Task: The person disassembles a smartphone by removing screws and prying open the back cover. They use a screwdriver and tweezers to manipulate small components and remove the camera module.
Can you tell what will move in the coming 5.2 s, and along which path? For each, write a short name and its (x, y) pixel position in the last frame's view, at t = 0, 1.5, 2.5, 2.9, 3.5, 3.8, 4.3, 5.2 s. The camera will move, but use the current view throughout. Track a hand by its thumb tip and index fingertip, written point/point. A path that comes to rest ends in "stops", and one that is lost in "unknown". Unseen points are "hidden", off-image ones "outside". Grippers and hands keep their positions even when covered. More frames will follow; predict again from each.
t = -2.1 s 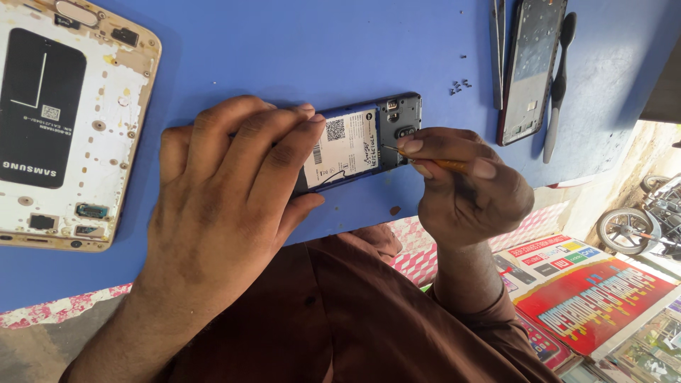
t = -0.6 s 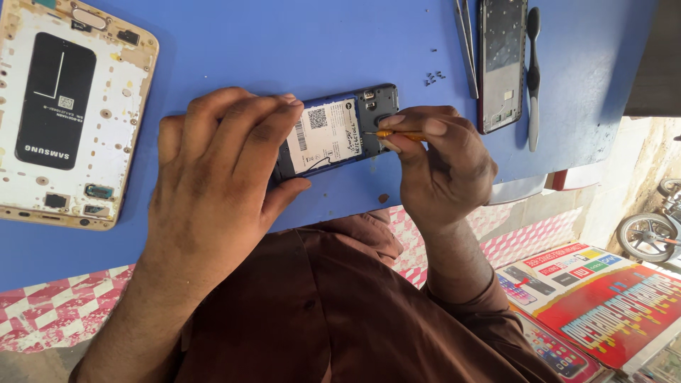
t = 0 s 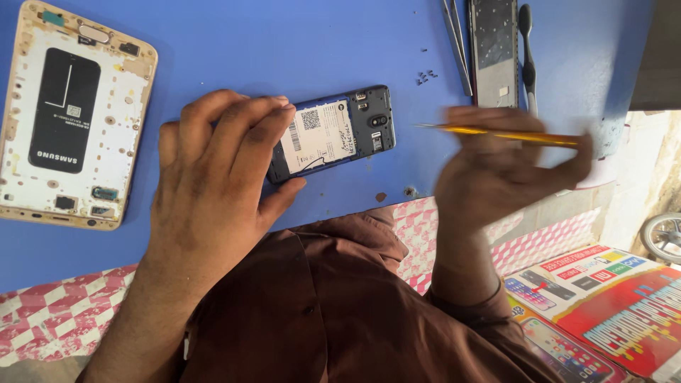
black smartphone with white label: (319, 133) (325, 98) (355, 137) (342, 118) stops
gold precision screwdriver: (504, 134) (503, 125) (512, 128) (550, 96) (504, 59) (505, 57) (503, 59) (500, 61)
left hand: (302, 190)/(285, 113) (297, 108)/(283, 93) (348, 174)/(345, 168) (325, 179)/(309, 166) (297, 146)/(271, 95) stops
right hand: (492, 118)/(580, 119) (513, 119)/(559, 93) (519, 122)/(566, 99) (531, 84)/(616, 78) (496, 48)/(589, 32) (494, 45)/(587, 30) (492, 47)/(586, 32) (487, 50)/(578, 31)

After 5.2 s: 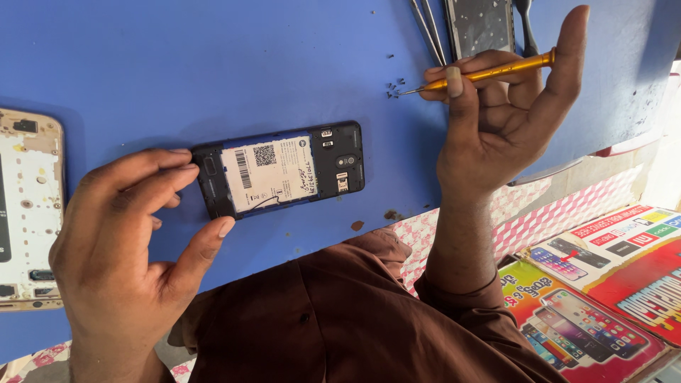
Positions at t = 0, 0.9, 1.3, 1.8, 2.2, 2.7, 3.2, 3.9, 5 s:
gold precision screwdriver: (481, 76) (473, 84) (484, 83) (502, 84) (502, 83) (489, 197) (466, 265) (442, 275) (446, 273)
left hand: (239, 214)/(188, 169) (316, 182)/(312, 162) (399, 107)/(395, 109) (404, 93)/(401, 94) (406, 83)/(402, 95) (374, 199)/(360, 203) (335, 264)/(310, 255) (334, 270)/(309, 253) (367, 286)/(329, 322)
right hand: (461, 67)/(584, 27) (455, 75)/(565, 44) (462, 79)/(564, 40) (482, 84)/(576, 50) (484, 81)/(582, 48) (472, 199)/(594, 181) (593, 245)/(476, 262) (418, 273)/(544, 281) (514, 275)/(451, 268)

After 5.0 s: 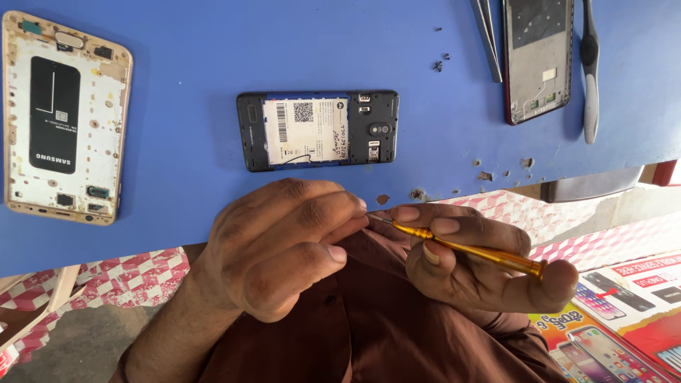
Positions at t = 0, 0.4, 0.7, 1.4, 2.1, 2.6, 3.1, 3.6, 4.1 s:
gold precision screwdriver: (458, 245) (461, 251) (457, 250) (474, 174) (487, 132) (487, 105) (484, 127) (478, 152) (471, 154)
left hand: (371, 229)/(328, 249) (377, 233)/(327, 253) (377, 224)/(336, 246) (411, 154)/(405, 163) (405, 124)/(431, 96) unknown
right hand: (532, 256)/(463, 236) (543, 261)/(466, 246) (548, 257)/(437, 226) (446, 171)/(549, 174) (462, 135)/(575, 108) (473, 104)/(581, 72) (462, 121)/(580, 97) (462, 144)/(577, 133) (458, 143)/(570, 135)

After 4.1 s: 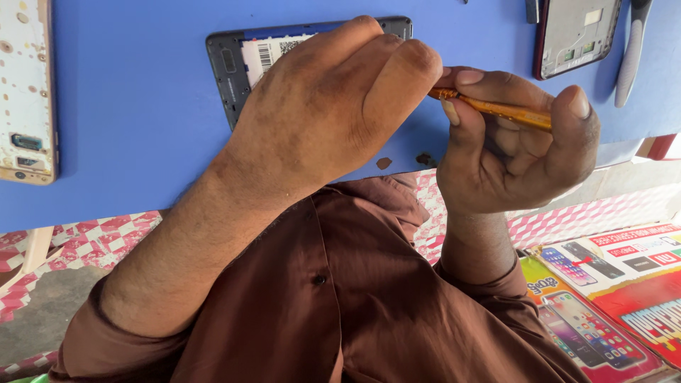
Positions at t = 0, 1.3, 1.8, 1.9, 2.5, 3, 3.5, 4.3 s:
gold precision screwdriver: (490, 107) (486, 98) (499, 92) (499, 93) (512, 85) (496, 82) stops
left hand: (401, 63)/(406, 61) (347, 86)/(349, 78) (366, 79)/(367, 78) (366, 82)/(370, 78) (334, 94)/(340, 77) (351, 96)/(363, 85) (355, 92)/(366, 84) (361, 86)/(364, 83)
right hand: (475, 93)/(617, 84) (473, 85)/(612, 84) (485, 83)/(629, 85) (486, 82)/(630, 84) (488, 71)/(641, 60) (478, 68)/(618, 44) (479, 66)/(624, 45) (477, 66)/(615, 43)

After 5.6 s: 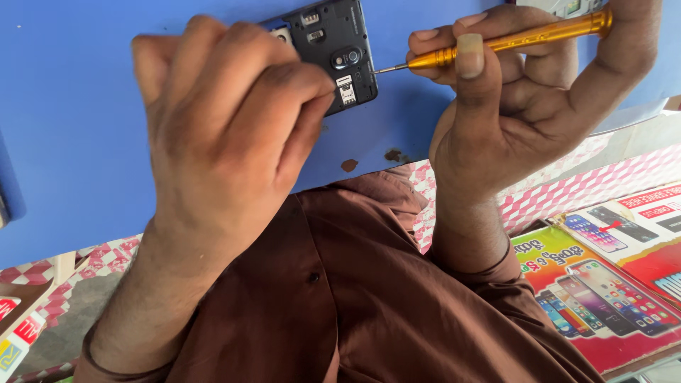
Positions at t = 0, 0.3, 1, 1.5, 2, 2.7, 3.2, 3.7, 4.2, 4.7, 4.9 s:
black smartphone with white label: (289, 64) (278, 72) (272, 75) stops
left hand: (308, 109)/(311, 102) (305, 120)/(307, 121) (310, 109)/(321, 115) (311, 119)/(321, 118) (314, 119)/(319, 118) (322, 142)/(298, 125) (339, 105)/(307, 104) (330, 106)/(306, 107) (334, 109)/(305, 110) (337, 127)/(298, 116) (326, 147)/(286, 114)
right hand: (469, 36)/outside (467, 36)/outside (472, 40)/(602, 5) (469, 36)/(587, 3) (470, 37)/(600, 7) (461, 30)/outside (468, 30)/outside (468, 31)/outside (467, 33)/outside (467, 28)/outside (467, 22)/outside

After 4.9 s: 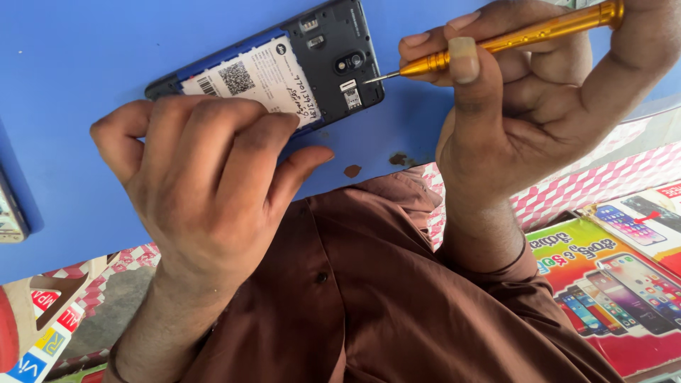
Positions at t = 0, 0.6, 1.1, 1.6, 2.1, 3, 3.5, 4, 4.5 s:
black smartphone with white label: (268, 83) (268, 83) (268, 83) (268, 83) (268, 83) (268, 83) (250, 98) (219, 109) (219, 109)
gold precision screwdriver: (495, 46) (492, 48) (492, 49) (492, 52) (489, 52) (424, 137) (374, 113) (366, 122) (375, 114)
left hand: (323, 160)/(281, 129) (305, 139)/(302, 130) (302, 135)/(301, 136) (312, 135)/(308, 136) (318, 137)/(310, 139) (218, 207)/(116, 128) (208, 189)/(116, 119) (210, 189)/(125, 126) (212, 187)/(134, 125)
right hand: (470, 24)/outside (466, 29)/outside (467, 30)/outside (468, 42)/outside (465, 49)/outside (410, 148)/(615, 141) (347, 118)/(493, 97) (339, 125)/(481, 110) (350, 111)/(490, 106)

